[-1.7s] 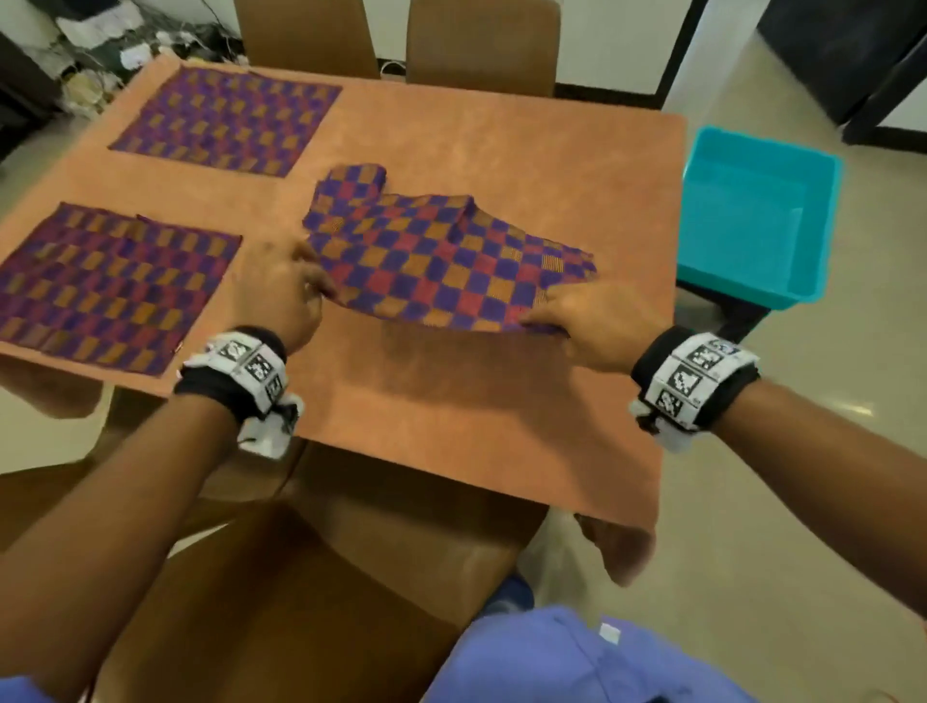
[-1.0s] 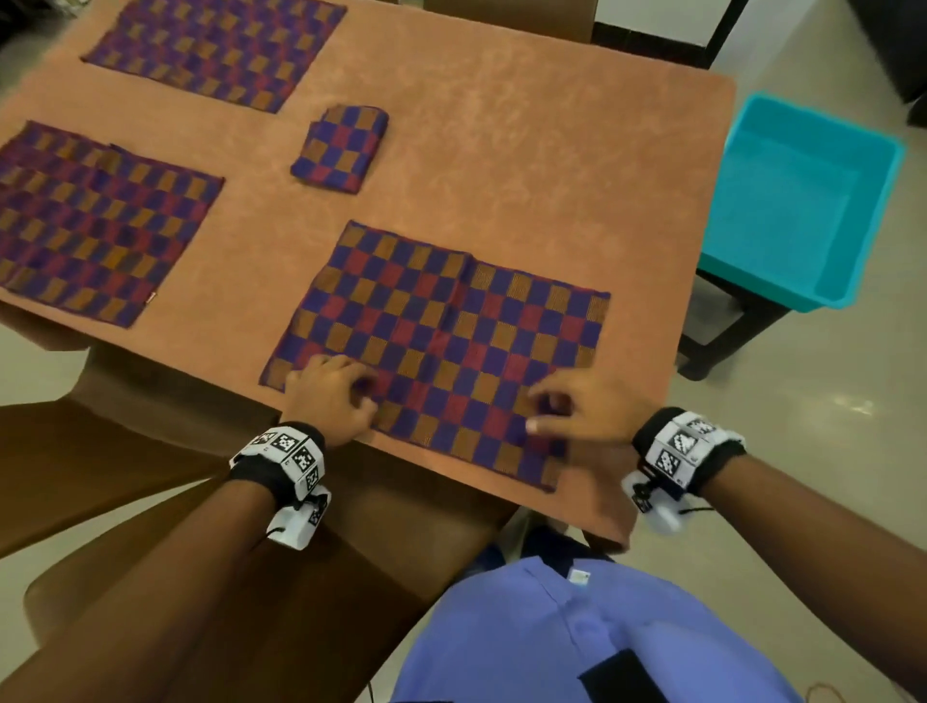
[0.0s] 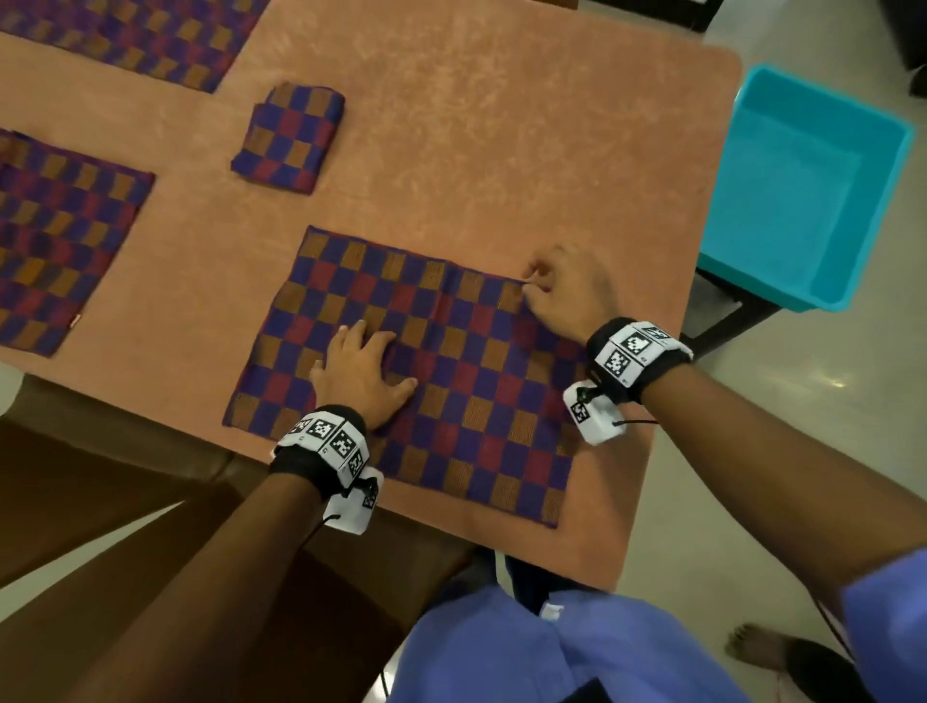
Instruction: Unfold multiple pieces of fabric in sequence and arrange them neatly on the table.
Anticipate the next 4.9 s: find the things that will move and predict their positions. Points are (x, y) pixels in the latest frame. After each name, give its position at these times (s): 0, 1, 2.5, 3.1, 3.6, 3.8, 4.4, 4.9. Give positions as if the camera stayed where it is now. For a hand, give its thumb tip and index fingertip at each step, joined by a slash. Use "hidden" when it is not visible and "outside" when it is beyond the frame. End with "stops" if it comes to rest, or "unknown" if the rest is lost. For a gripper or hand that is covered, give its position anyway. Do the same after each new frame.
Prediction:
purple checkered placemat: (290, 136) (304, 120) (433, 349) (448, 296) (467, 349) (476, 356) (491, 358) (508, 355)
left hand: (414, 379)/(389, 332) (372, 369)/(340, 303) (421, 296)/(435, 302) (335, 292)/(354, 292) (391, 329)/(368, 299) (430, 332)/(409, 269) (442, 343)/(458, 311) (486, 332)/(453, 255)
right hand: (534, 288)/(530, 279) (341, 86)/(346, 87) (435, 284)/(430, 305) (573, 199)/(552, 198) (548, 285)/(556, 280) (555, 294)/(549, 292) (574, 353)/(546, 332) (550, 298)/(536, 249)

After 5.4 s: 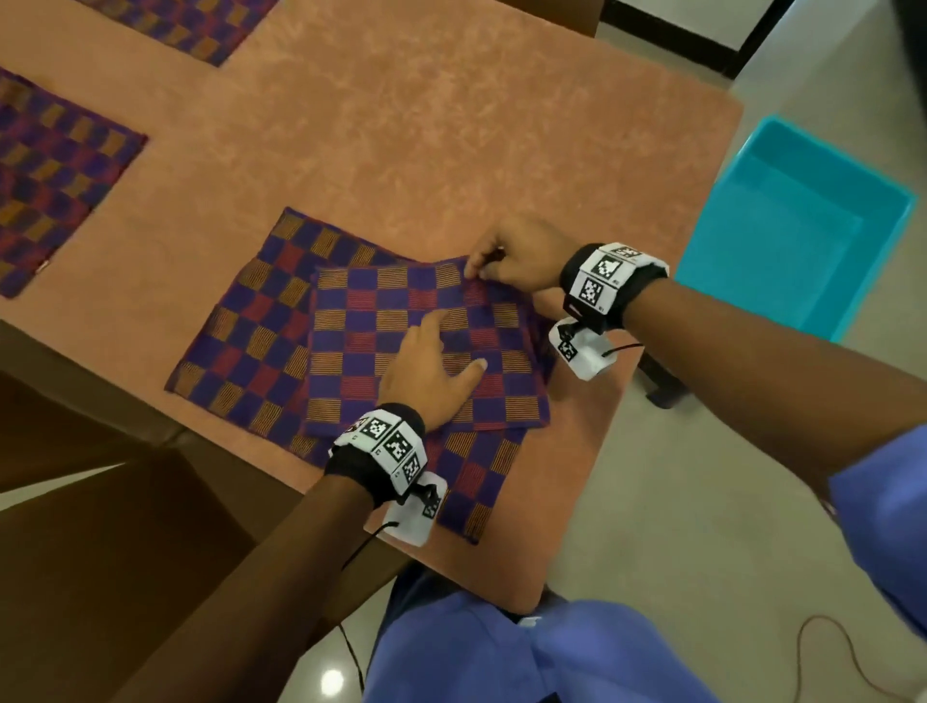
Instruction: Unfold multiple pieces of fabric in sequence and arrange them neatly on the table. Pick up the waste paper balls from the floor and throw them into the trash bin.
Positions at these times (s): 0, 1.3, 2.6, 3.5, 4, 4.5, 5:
purple checkered placemat: (423, 345) (509, 128) (503, 105) (517, 130) stops
left hand: (487, 358)/(447, 308) (381, 52)/(388, 42) (358, 120)/(371, 97) (367, 131)/(367, 112) (360, 138)/(352, 121) (395, 172)/(396, 160) (539, 442)/(526, 409)
right hand: (487, 273)/(470, 278) (639, 160)/(669, 105) (609, 201)/(599, 181) (608, 230)/(621, 204) (606, 247)/(613, 224) (591, 270)/(594, 255) (604, 425)/(595, 406)

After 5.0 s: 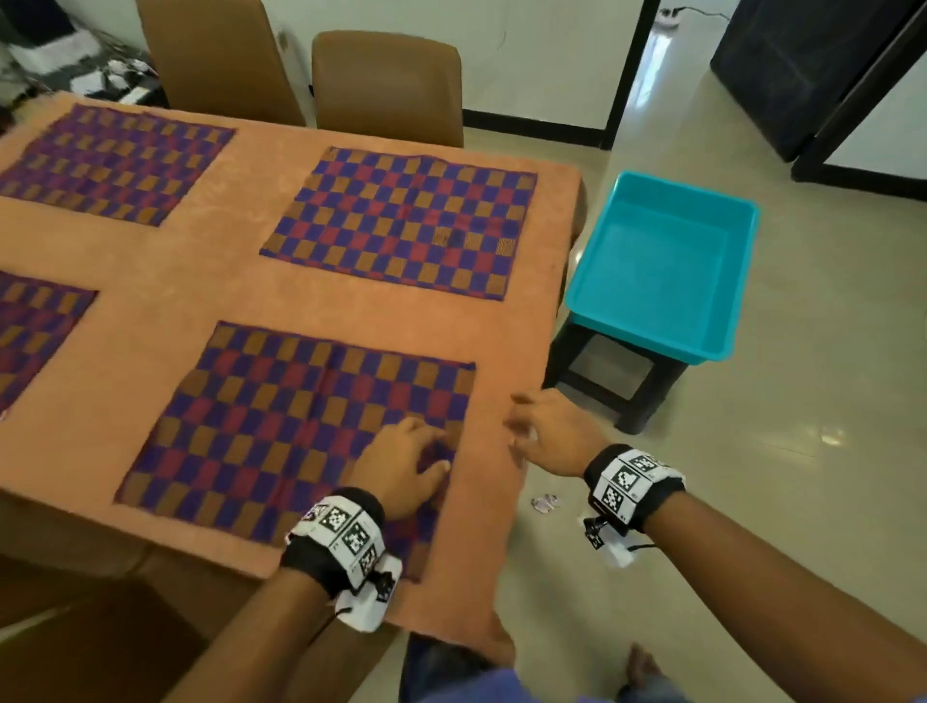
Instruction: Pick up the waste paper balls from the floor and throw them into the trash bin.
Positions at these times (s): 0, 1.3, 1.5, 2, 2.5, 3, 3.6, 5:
crumpled paper ball: (545, 503) (545, 503) (575, 496) (616, 486) (684, 548) outside hidden hidden
crumpled paper ball: hidden hidden hidden (580, 526) (642, 576) outside outside outside
left hand: (447, 464)/(443, 442) (577, 501)/(575, 498) (569, 492)/(566, 487) (578, 528)/(574, 527) (651, 584)/(640, 574) outside outside outside
right hand: (512, 440)/(506, 426) (574, 449)/(570, 437) (545, 421)/(536, 402) (604, 503)/(599, 495) (646, 550)/(635, 549) outside/(619, 699) outside outside

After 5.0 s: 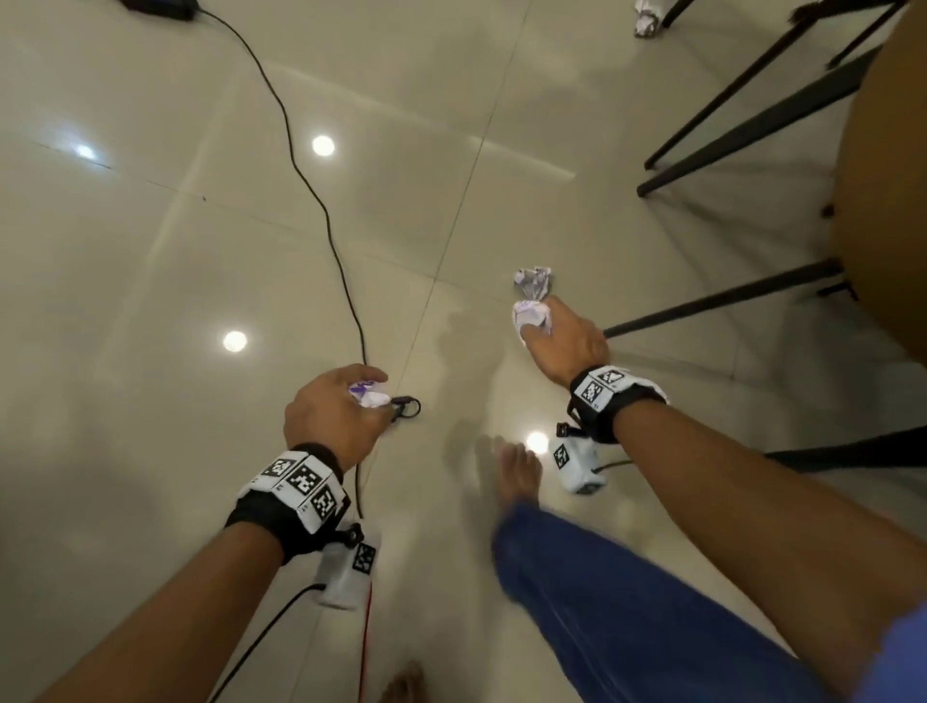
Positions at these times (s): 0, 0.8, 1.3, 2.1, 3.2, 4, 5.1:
crumpled paper ball: (368, 394) (345, 182) outside outside hidden hidden hidden
crumpled paper ball: (530, 317) (465, 237) outside outside hidden hidden hidden
crumpled paper ball: (647, 17) (647, 17) (647, 17) (647, 17) outside outside hidden
left hand: (391, 403)/(386, 381) (367, 199)/(368, 169) outside outside outside outside outside
right hand: (520, 320)/(532, 308) (477, 237)/(471, 236) outside outside outside outside outside

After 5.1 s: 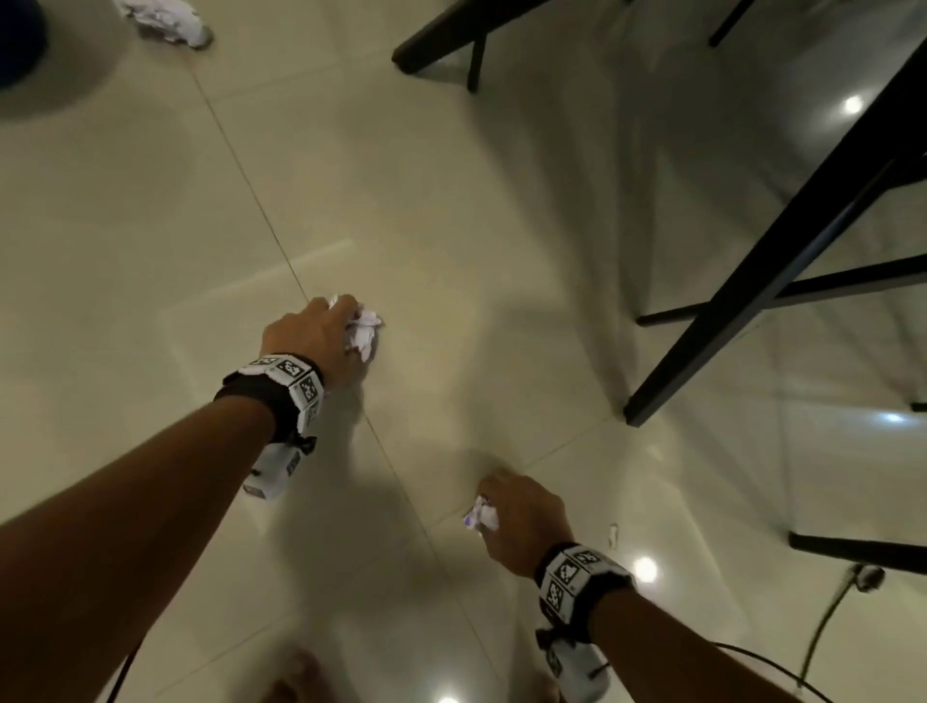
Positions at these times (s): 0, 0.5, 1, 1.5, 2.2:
crumpled paper ball: (481, 515) (338, 363) outside hidden hidden
crumpled paper ball: (362, 332) outside outside outside hidden
crumpled paper ball: (167, 19) (167, 19) (167, 19) (146, 55) outside
left hand: (369, 342)/(357, 311) outside outside outside outside
right hand: (480, 516)/(487, 511) (303, 374)/(340, 372) outside (124, 31)/(134, 24) outside

